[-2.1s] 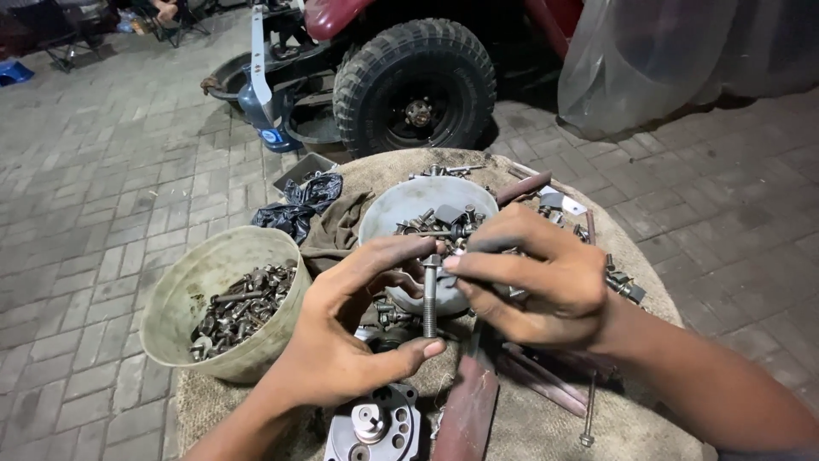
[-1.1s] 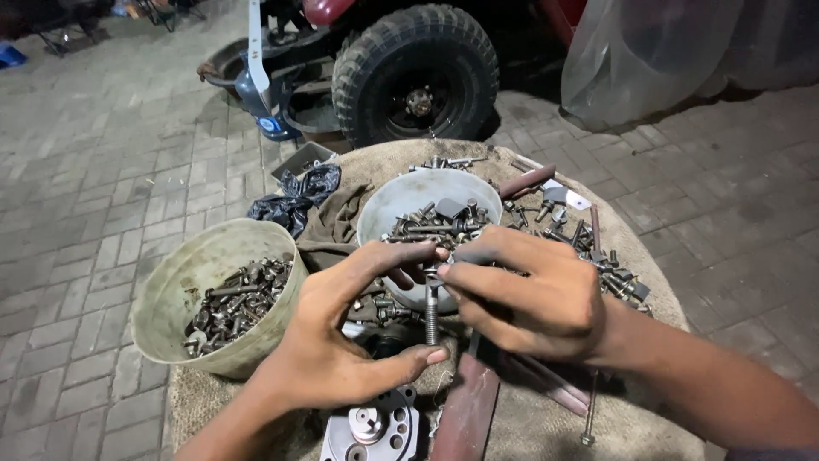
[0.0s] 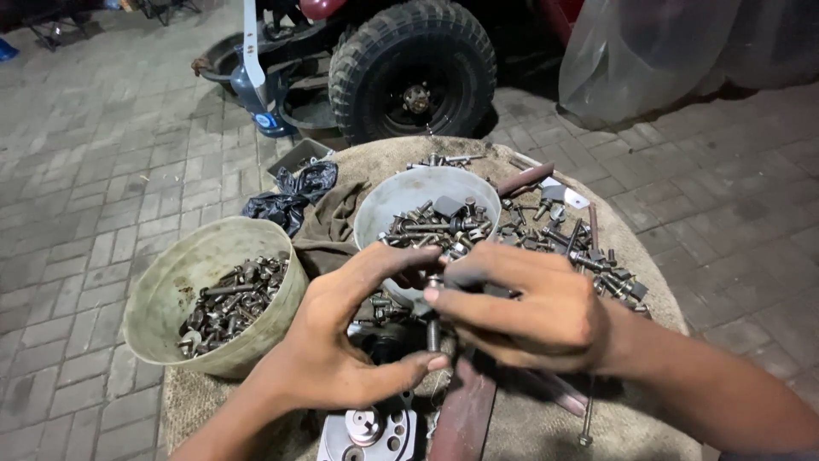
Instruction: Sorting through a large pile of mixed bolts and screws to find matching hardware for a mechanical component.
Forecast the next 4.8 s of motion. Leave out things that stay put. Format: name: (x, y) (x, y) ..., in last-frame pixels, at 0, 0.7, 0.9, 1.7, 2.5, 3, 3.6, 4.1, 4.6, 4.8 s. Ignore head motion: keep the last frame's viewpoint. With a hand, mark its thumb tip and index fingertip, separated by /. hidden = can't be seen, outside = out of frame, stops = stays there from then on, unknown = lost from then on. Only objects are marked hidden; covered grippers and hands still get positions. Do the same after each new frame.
long steel flange bolt: (434, 318) (421, 295) (430, 301) (428, 285) (433, 289) (437, 310) (428, 334) (430, 344) (428, 343) (426, 331)
small gray piece of sandpaper: hidden (440, 269) (444, 270) hidden hidden (453, 287) hidden hidden hidden (432, 335)
left hand: (432, 359)/(435, 249) (430, 343)/(412, 236) (434, 350)/(429, 241) (421, 338)/(414, 243) (422, 351)/(424, 256) (430, 370)/(448, 262) (427, 375)/(437, 283) (426, 386)/(434, 294) (426, 391)/(429, 295) (424, 387)/(431, 287)
right hand: (450, 332)/(430, 300) (456, 289)/(446, 264) (457, 290)/(449, 261) (462, 273)/(457, 250) (467, 302)/(461, 274) (469, 308)/(462, 277) (451, 354)/(431, 335) (461, 357)/(431, 337) (464, 356)/(434, 326) (461, 360)/(439, 323)

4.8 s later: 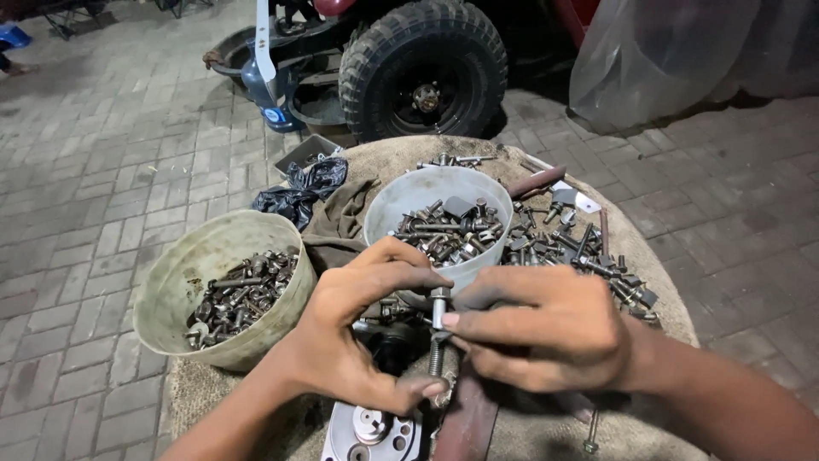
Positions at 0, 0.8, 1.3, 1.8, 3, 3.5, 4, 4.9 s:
long steel flange bolt: (438, 332) (437, 330) (436, 331) (438, 334) (441, 314) (443, 325) (439, 338) (424, 353)
small gray piece of sandpaper: (444, 336) (454, 319) (454, 334) (455, 335) (460, 311) (459, 325) (454, 333) (429, 367)
left hand: (434, 388)/(443, 287) (432, 395)/(449, 279) (439, 396)/(448, 278) (428, 400)/(453, 281) (434, 380)/(459, 256) (435, 384)/(455, 273) (428, 389)/(445, 280) (427, 403)/(430, 303)
right hand: (473, 362)/(451, 323) (476, 339)/(459, 308) (477, 357)/(461, 328) (477, 362)/(465, 328) (470, 326)/(469, 300) (480, 353)/(463, 321) (472, 350)/(459, 325) (443, 377)/(433, 351)

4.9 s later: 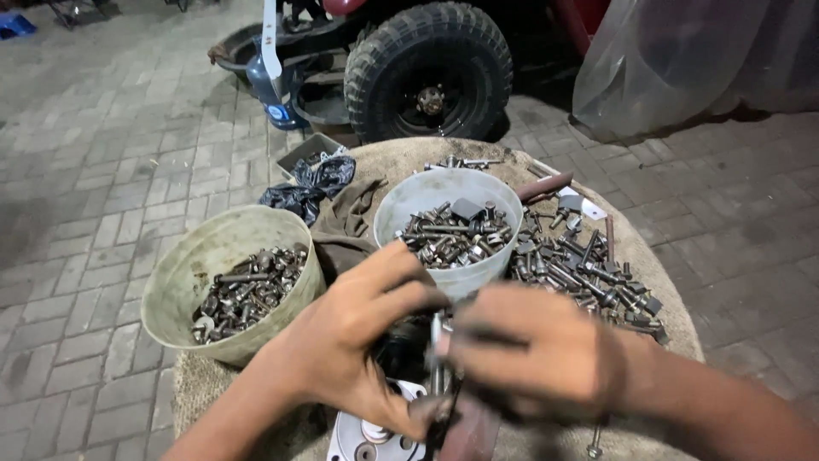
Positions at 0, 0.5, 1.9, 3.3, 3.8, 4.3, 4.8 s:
long steel flange bolt: (439, 355) (435, 360) (447, 312) (443, 310) (450, 319) (447, 321) (442, 317)
small gray piece of sandpaper: (444, 368) (429, 387) (464, 301) (461, 318) (464, 332) (459, 333) (457, 335)
left hand: (440, 404)/(447, 305) (434, 409)/(433, 322) (444, 364)/(458, 266) (446, 368)/(456, 264) (454, 382)/(469, 271) (453, 390)/(456, 280) (444, 373)/(450, 287)
right hand: (459, 378)/(449, 353) (452, 401)/(438, 380) (476, 314)/(476, 292) (477, 339)/(467, 310) (475, 350)/(461, 325) stops

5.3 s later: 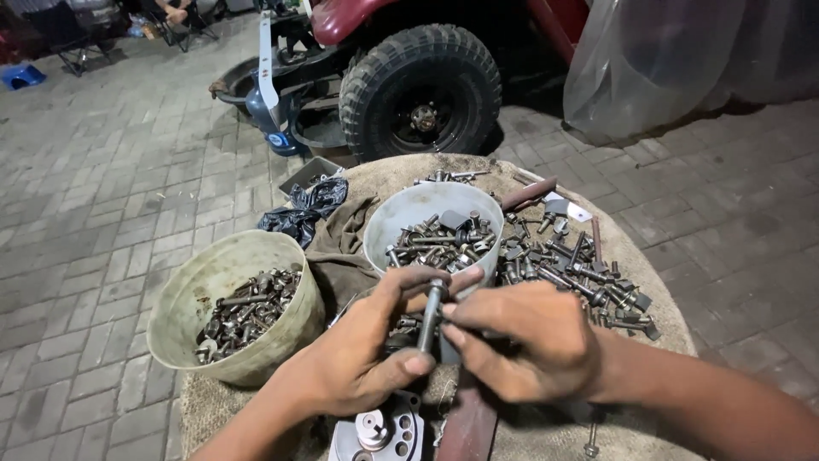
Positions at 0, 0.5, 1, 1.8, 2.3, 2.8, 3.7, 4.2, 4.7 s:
long steel flange bolt: (430, 316) (428, 302) (428, 303) (434, 315) (433, 321) (435, 318) (437, 345) (436, 367) (424, 354)
small gray piece of sandpaper: (449, 344) (443, 339) (443, 340) (449, 329) (448, 330) (446, 325) (460, 326) hidden hidden
left hand: (431, 362)/(444, 276) (418, 338)/(438, 263) (426, 331)/(462, 263) (434, 365)/(449, 265) (432, 376)/(448, 271) (431, 364)/(435, 266) (439, 405)/(445, 290) (440, 411)/(436, 308) (422, 397)/(427, 298)
right hand: (453, 344)/(450, 325) (451, 333)/(450, 314) (443, 338)/(442, 326) (462, 346)/(455, 320) (454, 340)/(450, 319) (453, 334)/(451, 314) (467, 322)/(463, 303) (462, 353)/(458, 333) (456, 371)/(433, 351)

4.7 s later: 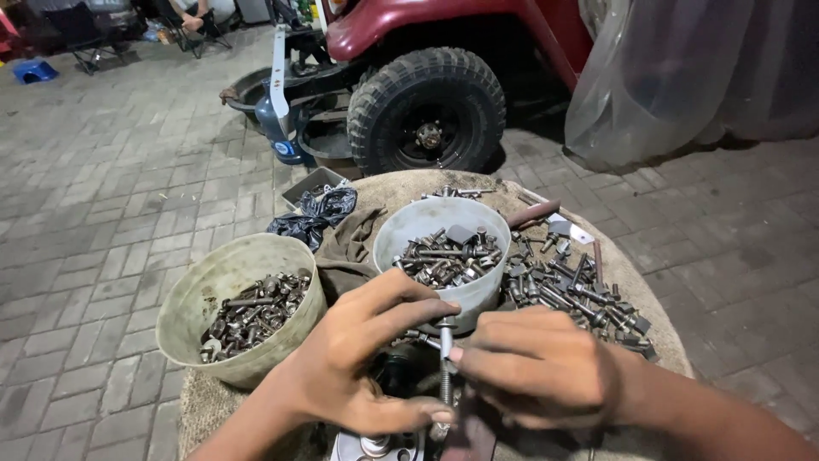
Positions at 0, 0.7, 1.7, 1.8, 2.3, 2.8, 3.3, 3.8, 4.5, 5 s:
long steel flange bolt: (447, 361) (445, 363) (449, 338) (453, 343) (448, 341) (454, 324) (443, 305) (443, 327) (439, 333) (439, 311)
small gray piece of sandpaper: hidden hidden (462, 332) (465, 336) (463, 343) (463, 327) (464, 313) (460, 319) stops
left hand: (442, 404)/(452, 307) (444, 405)/(450, 307) (452, 394)/(448, 281) (453, 394)/(451, 289) (451, 377)/(446, 290) (453, 371)/(462, 279) (418, 321)/(466, 287) (439, 372)/(448, 293) (451, 386)/(439, 280) (442, 346)/(435, 265)
right hand: (475, 380)/(456, 359) (474, 398)/(456, 369) (470, 340)/(463, 315) (469, 345)/(462, 321) (470, 349)/(461, 323) (504, 352)/(487, 309) (473, 320)/(470, 307) (464, 326)/(456, 305) (488, 316)/(484, 292) (473, 326)/(453, 317)

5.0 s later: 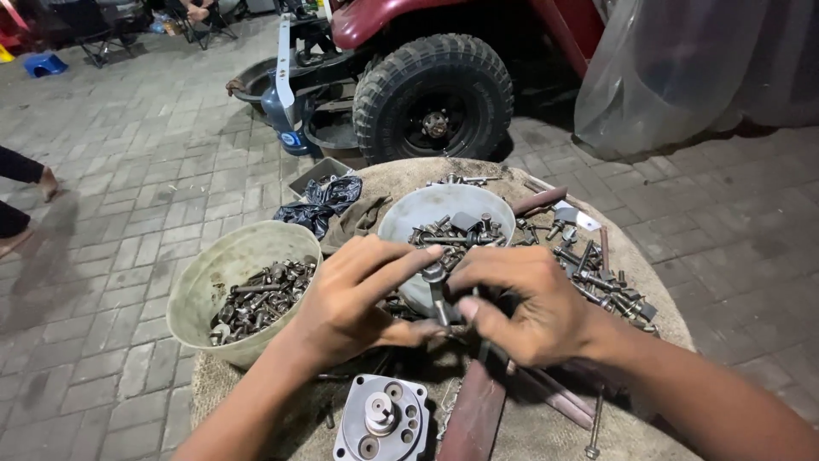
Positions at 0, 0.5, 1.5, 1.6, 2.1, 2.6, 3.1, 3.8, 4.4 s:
long steel flange bolt: (439, 295) (438, 290) (440, 287) (438, 289) (447, 302) (448, 313) (432, 293) (437, 276) (433, 274)
small gray piece of sandpaper: (459, 307) (452, 282) (456, 272) (448, 280) (460, 293) (463, 306) (447, 293) (461, 287) (464, 277)
left hand: (441, 329)/(435, 248) (421, 298)/(432, 248) (438, 290)/(430, 267) (436, 292)/(428, 265) (442, 305)/(434, 284) (436, 318)/(438, 294) (435, 311)/(430, 262) (431, 299)/(434, 279) (427, 296)/(432, 292)
right hand: (472, 309)/(453, 300) (466, 310)/(454, 298) (475, 298)/(465, 293) (469, 299)/(457, 295) (464, 321)/(494, 318) (465, 327)/(491, 331) (451, 315)/(463, 306) (475, 288)/(468, 268) (478, 290)/(473, 261)

